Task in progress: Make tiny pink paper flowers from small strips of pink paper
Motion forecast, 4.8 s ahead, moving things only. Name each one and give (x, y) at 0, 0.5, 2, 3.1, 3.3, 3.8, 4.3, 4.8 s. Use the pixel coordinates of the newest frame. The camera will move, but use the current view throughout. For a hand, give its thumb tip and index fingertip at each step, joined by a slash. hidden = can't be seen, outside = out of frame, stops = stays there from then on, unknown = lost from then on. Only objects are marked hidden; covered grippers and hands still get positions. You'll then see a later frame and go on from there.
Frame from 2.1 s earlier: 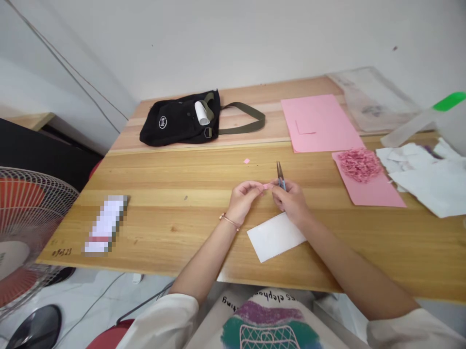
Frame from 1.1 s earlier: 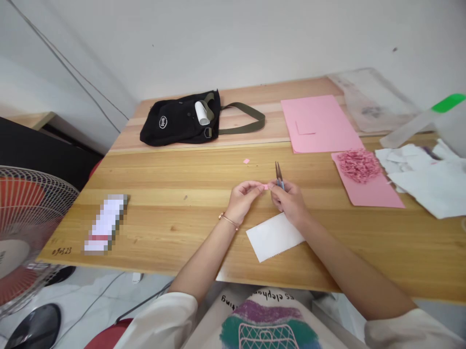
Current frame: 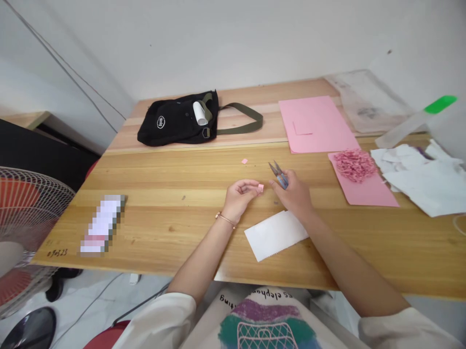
left hand: (263, 189)/(259, 185) (260, 186)/(255, 182) (258, 184)/(255, 182) (255, 183)/(254, 183) (255, 182)/(255, 184) (256, 183)/(255, 184) stops
right hand: (270, 181)/(276, 176) (278, 184)/(278, 176) (257, 182)/(257, 185) stops

